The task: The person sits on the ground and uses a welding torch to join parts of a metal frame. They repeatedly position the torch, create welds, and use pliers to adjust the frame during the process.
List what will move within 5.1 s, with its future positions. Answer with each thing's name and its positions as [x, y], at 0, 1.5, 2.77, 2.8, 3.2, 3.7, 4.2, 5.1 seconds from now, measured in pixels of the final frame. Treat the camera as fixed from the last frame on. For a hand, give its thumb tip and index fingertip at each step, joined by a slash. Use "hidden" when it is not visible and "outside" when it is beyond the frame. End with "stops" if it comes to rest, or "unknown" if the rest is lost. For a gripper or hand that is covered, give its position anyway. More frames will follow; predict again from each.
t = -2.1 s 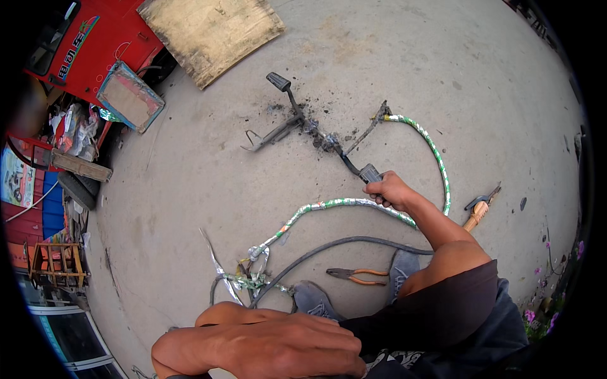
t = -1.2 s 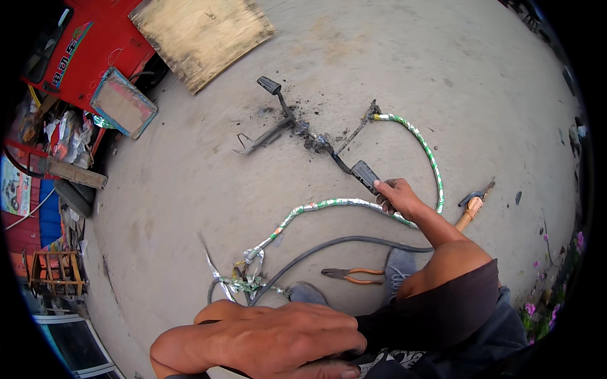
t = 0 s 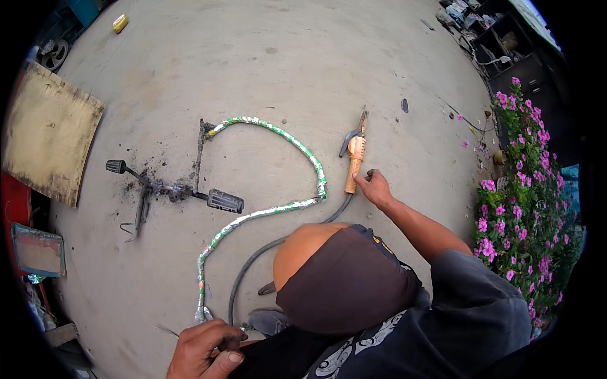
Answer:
orange welding electrode holder: [357, 152] [220, 178] [213, 179] stops
left hand: [247, 352]/[243, 343] outside/[254, 367] outside/[254, 371] outside/[254, 371] outside/[253, 371] outside/[255, 371] stops
right hand: [357, 176]/[369, 178] [238, 196]/[257, 169] [231, 192]/[252, 167] stops

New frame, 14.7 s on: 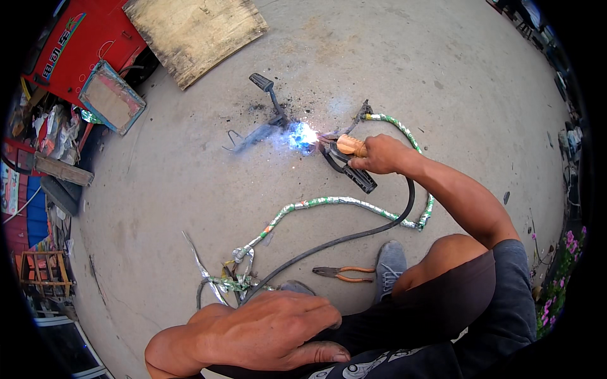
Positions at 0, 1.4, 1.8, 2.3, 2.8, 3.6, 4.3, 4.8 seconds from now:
orange welding electrode holder: [347, 145] [345, 143] [348, 134] [356, 132] [380, 135] [476, 219] stops
left hand: [344, 361]/[326, 331] [345, 362]/[325, 330] [343, 363]/[324, 330] [347, 363]/[326, 331] [345, 365]/[326, 334] [349, 343]/[322, 316] [350, 343]/[319, 316] [352, 348]/[320, 321]
right hand: [354, 166]/[374, 160] [351, 165]/[372, 160] [353, 153]/[375, 151] [358, 150]/[380, 151] [381, 148]/[394, 159] [459, 229]/[457, 233] [444, 231]/[445, 239] [380, 179]/[390, 186]

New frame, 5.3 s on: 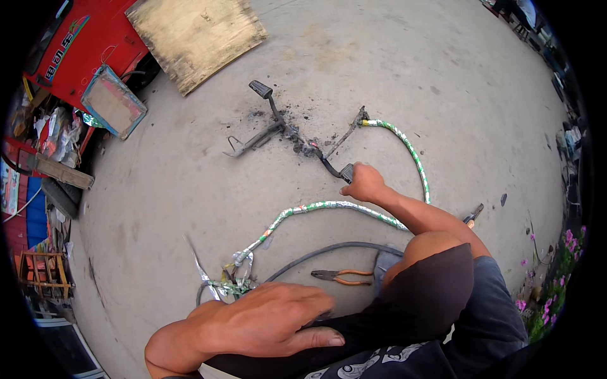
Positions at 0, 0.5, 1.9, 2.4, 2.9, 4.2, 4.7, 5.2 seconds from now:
metal footrest frame with kickstand: [301, 143] [302, 147] [337, 81] [341, 77] [345, 76] [294, 104] [284, 144] [295, 168]
left hand: [335, 344]/[327, 316] [333, 354]/[311, 327] [350, 303]/[343, 283] [358, 310]/[339, 289] [346, 301]/[336, 283] [328, 309]/[314, 287] [337, 342]/[315, 316] [334, 347]/[311, 320]
right hand: [347, 189]/[357, 177] [358, 183]/[366, 179] [405, 120]/[412, 122] [403, 120]/[406, 123] [403, 128]/[416, 132] [335, 178]/[343, 183] [363, 194]/[372, 195] [371, 208]/[376, 196]

